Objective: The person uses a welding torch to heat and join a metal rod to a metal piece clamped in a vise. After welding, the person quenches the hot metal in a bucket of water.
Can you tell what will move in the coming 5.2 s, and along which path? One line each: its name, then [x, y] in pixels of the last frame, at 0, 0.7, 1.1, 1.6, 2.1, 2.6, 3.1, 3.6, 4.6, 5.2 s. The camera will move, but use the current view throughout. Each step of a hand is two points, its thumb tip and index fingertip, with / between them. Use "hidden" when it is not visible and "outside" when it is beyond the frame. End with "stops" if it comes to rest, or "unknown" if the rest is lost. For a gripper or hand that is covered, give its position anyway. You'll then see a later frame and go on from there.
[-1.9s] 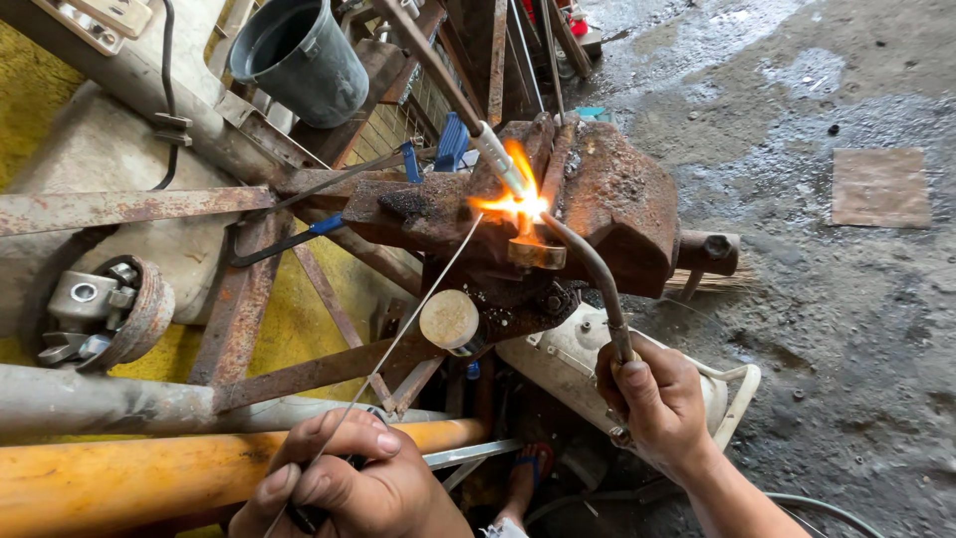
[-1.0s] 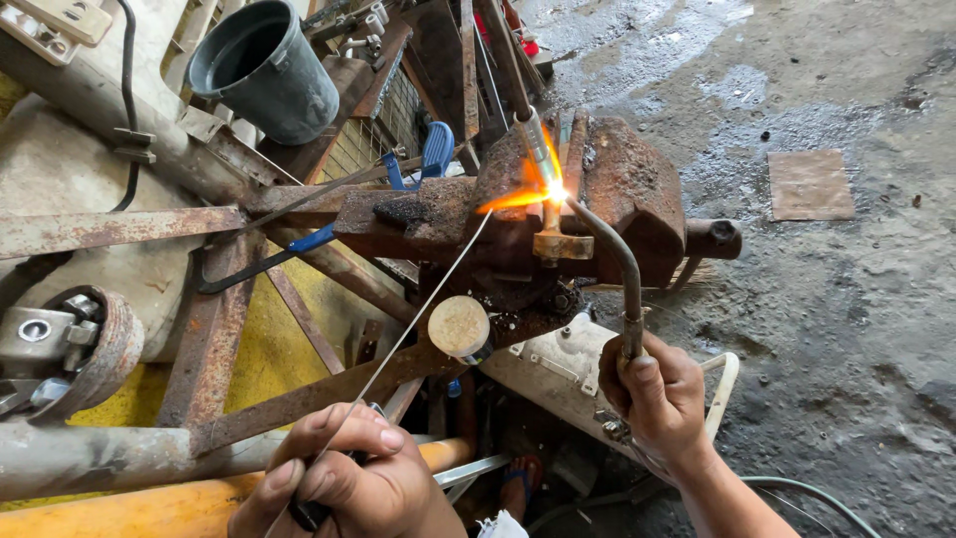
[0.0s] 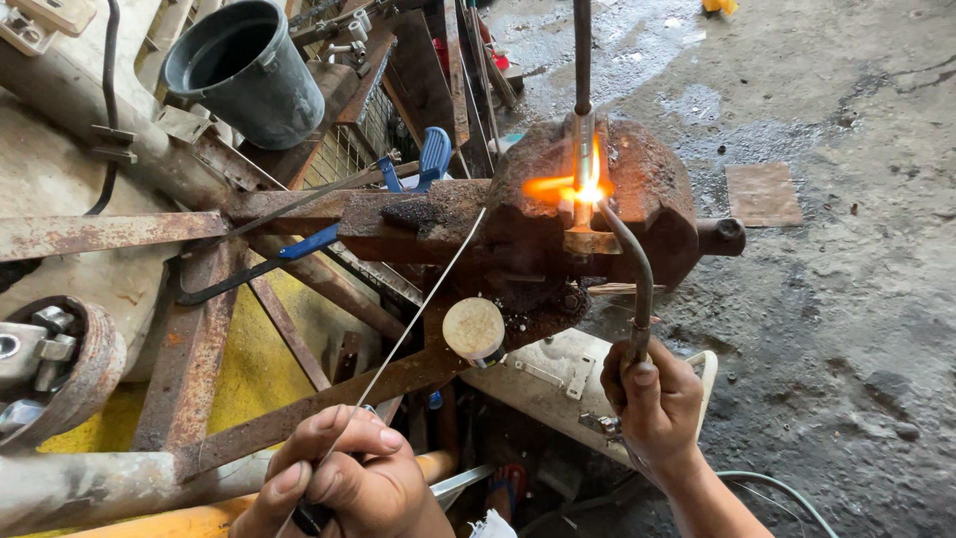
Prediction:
gas welding torch: [641, 329] [539, 351] [535, 380] outside outside outside outside outside outside outside
thin filler rod: [379, 371] [232, 398] [130, 473] [43, 345] [171, 373] [166, 352] [170, 351] [154, 352] [267, 75] outside
left hand: [332, 473]/[291, 457] [177, 476]/[149, 465] [113, 488]/[54, 504] [107, 339]/[127, 347] [186, 353]/[202, 361] [186, 331]/[204, 347] [182, 331]/[194, 345] [163, 335]/[178, 347] outside/[238, 5] outside
right hand: [647, 367]/[614, 370] [528, 396]/[522, 400] [525, 429]/[512, 418] outside outside outside outside outside outside outside/[570, 536]

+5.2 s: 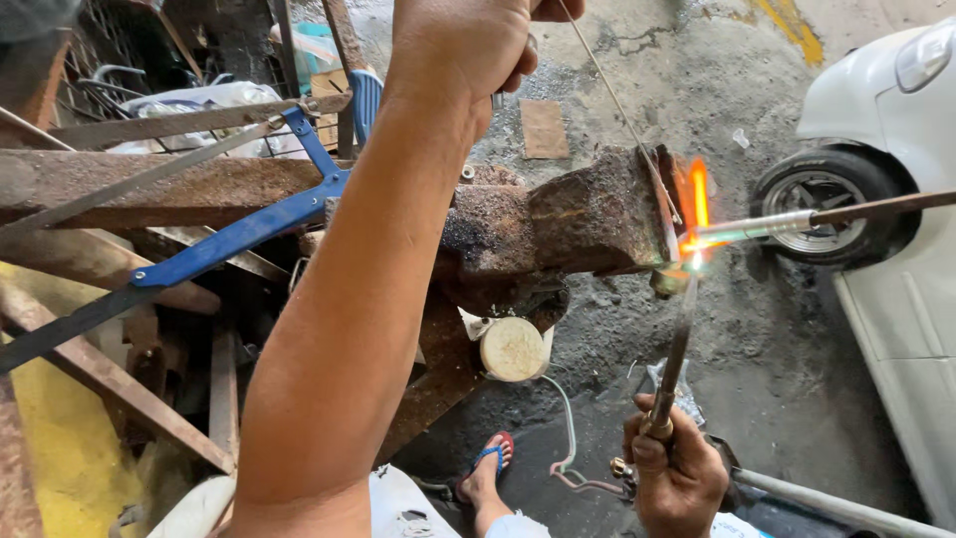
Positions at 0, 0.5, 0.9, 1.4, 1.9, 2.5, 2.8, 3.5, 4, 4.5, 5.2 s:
gas welding torch: [662, 407] [695, 412] [704, 418] [718, 423] [722, 421] [738, 426] [740, 427] [739, 427] [750, 426] [745, 427] [743, 431]
thin filler rod: [597, 67] [663, 80] [679, 91] [696, 98] [685, 97] [702, 88] [704, 89] [722, 78] [723, 71] [724, 75] [731, 71]
left hand: outside/[563, 2] outside/[638, 12] outside/[660, 20] outside/[652, 10] outside/[663, 12] outside/[677, 2] outside/[678, 3] outside outside outside outside
right hand: [640, 438]/[649, 400] [667, 446]/[679, 410] [680, 447]/[690, 411] [690, 450]/[699, 415] [692, 448]/[703, 414] [710, 458]/[714, 420] stops

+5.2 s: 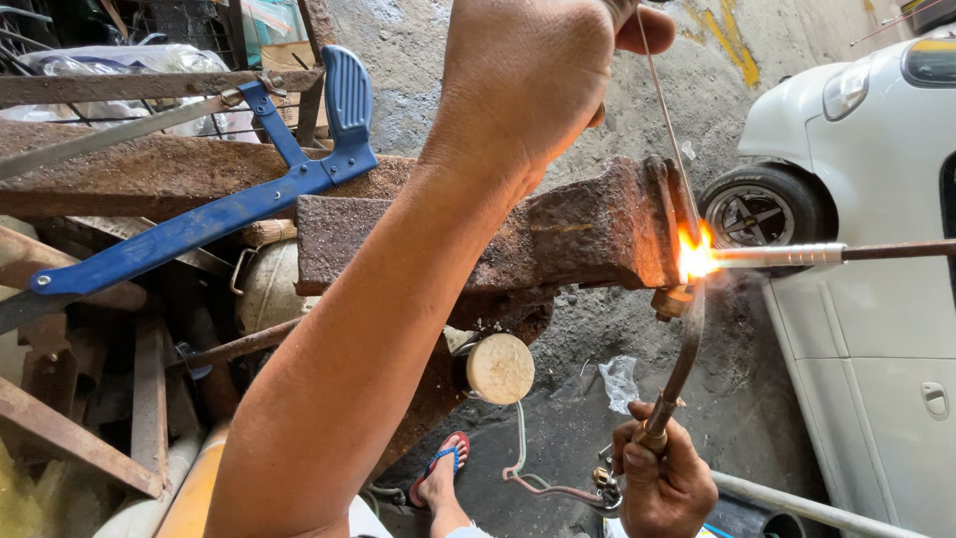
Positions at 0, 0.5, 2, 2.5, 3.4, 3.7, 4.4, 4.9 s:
gas welding torch: [659, 415] [663, 415] [668, 413] [676, 413] [827, 369] [796, 345] [726, 203] [695, 73]
thin filler rod: [662, 96] [661, 98] [666, 93] [672, 92] [612, 365] outside outside outside
left hand: outside outside/[650, 2] outside/[653, 2] outside/[655, 5] [639, 387]/[624, 384] outside outside [560, 511]/[546, 511]
right hand: [634, 442]/[640, 407] [636, 441]/[642, 408] [639, 437]/[645, 405] [649, 437]/[651, 411] [825, 387]/[807, 371] [814, 315]/[795, 306] [736, 171]/[720, 165] [701, 98]/[681, 100]

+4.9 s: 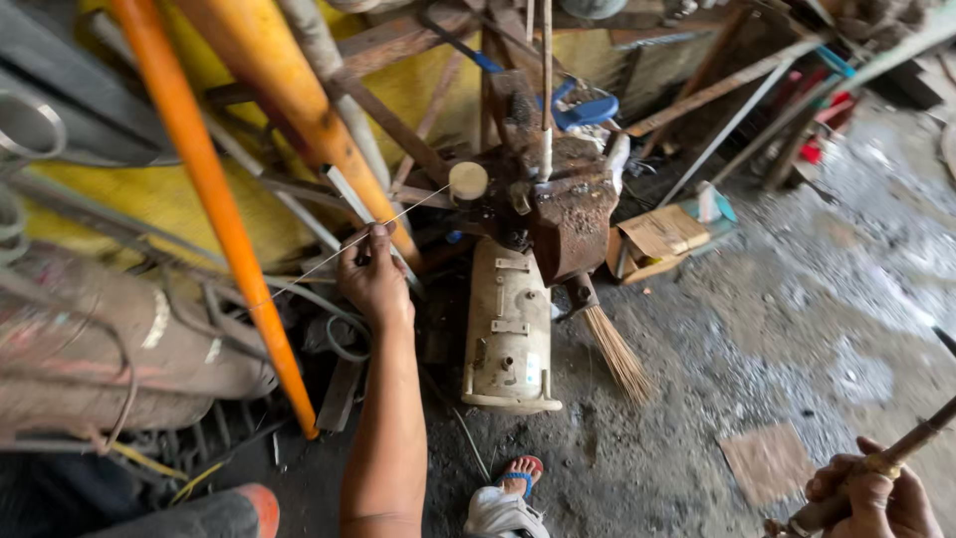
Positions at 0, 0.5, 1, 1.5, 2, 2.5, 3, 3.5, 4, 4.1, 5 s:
gas welding torch: [901, 450] [854, 303] [839, 194] [747, 93] [620, 102] [557, 122] [546, 147] [529, 165] [557, 182] [555, 196] [503, 223]
thin filler rod: [351, 244] [363, 306] [399, 338] [409, 334] [438, 430] [617, 360] [619, 221] hidden hidden hidden [265, 234]
left hand: [378, 228]/[378, 228] [396, 254]/[392, 253] [419, 270]/[419, 268] [428, 266]/[423, 267] [445, 422]/[435, 424] [666, 384]/[672, 387] [653, 242]/[673, 234] [791, 273]/[768, 300] [147, 333]/[113, 333] [171, 232]/[138, 235] [216, 200]/[212, 220]
right hand: [872, 468]/[863, 466] [851, 310]/[825, 313] [827, 138]/[803, 155] [750, 114]/[737, 122] [645, 115]/[626, 128] [590, 124]/[571, 140] [576, 144]/[562, 162] [558, 154]/[544, 172] [578, 170]/[562, 188] [576, 184]/[558, 201] [537, 205]/[519, 228]

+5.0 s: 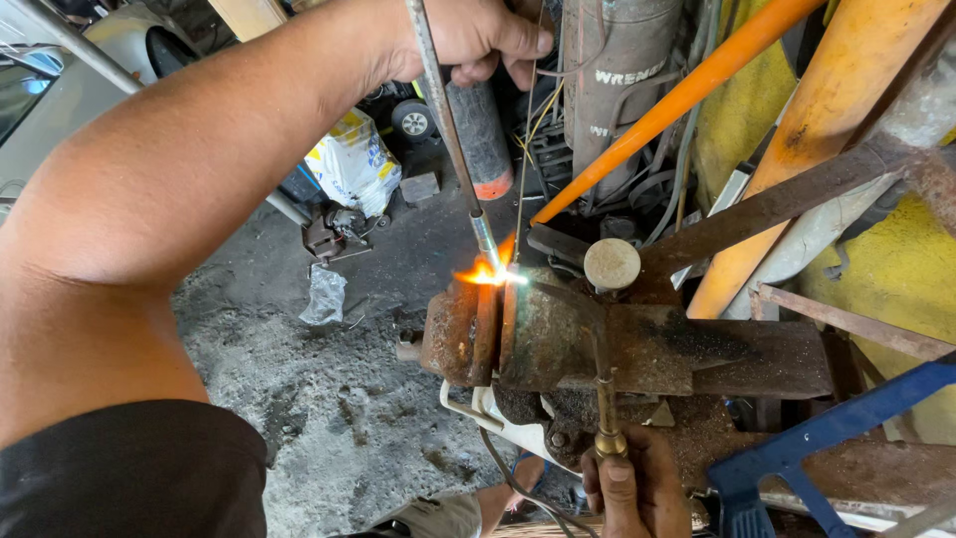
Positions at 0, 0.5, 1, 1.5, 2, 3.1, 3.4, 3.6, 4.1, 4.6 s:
gas welding torch: [606, 407] [609, 413] [600, 404] [595, 405] [596, 408] [588, 410] stops
thin filler rod: [530, 97] [530, 117] [516, 125] [515, 131] stops
left hand: [543, 44]/[539, 52] [546, 63]/[549, 66] [518, 26]/[506, 53] [526, 42]/[527, 40] [541, 50]/[534, 57] [541, 37]/[536, 46] [545, 44]/[541, 50] [545, 51]/[546, 49] [547, 51]/[541, 61] [545, 51]/[534, 65]
right hand: [614, 459]/[608, 436] [615, 463]/[611, 440] [609, 447]/[603, 434] [603, 446]/[597, 436] [604, 450]/[595, 437] [596, 454]/[591, 442] stops

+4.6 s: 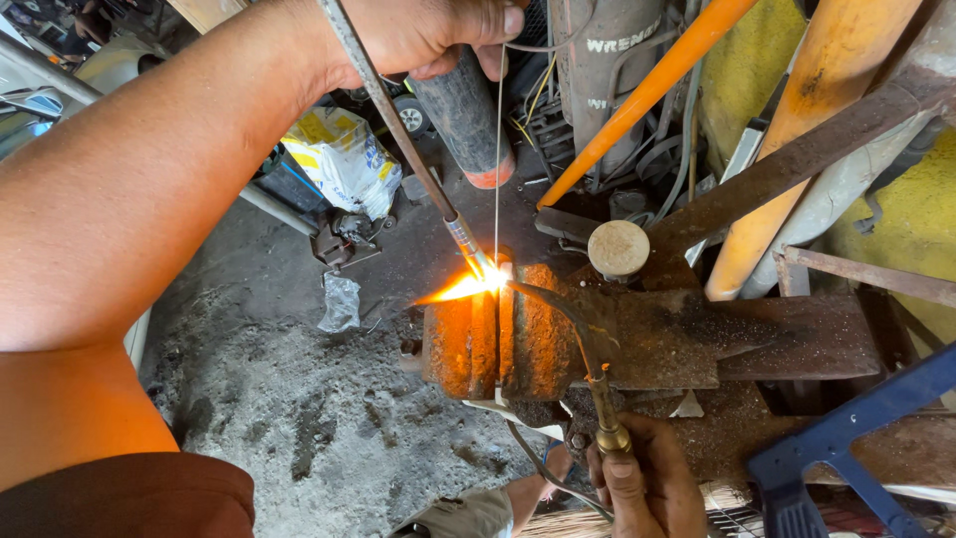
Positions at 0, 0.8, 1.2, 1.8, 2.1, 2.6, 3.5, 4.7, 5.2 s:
gas welding torch: [603, 403] [613, 396] [610, 393] [609, 391] [609, 389] [605, 389] [607, 404] [643, 385] [626, 380]
thin filler rod: [499, 120] [513, 97] [507, 97] [505, 102] [501, 100] [479, 80] hidden [391, 435] [410, 431]
left hand: [516, 25]/[507, 43] [532, 15]/[539, 6] [521, 17]/[531, 7] [520, 32]/[531, 13] [517, 34]/[524, 21] [483, 0]/outside outside/[411, 6] [403, 448]/[375, 444] [417, 455]/[384, 462]
right hand: [617, 449]/[611, 429] [622, 441]/[617, 423] [620, 436]/[615, 420] [620, 434]/[616, 418] [621, 433]/[615, 415] [618, 430]/[614, 413] [619, 446]/[614, 428] [643, 438]/[660, 413] [627, 436]/[642, 408]

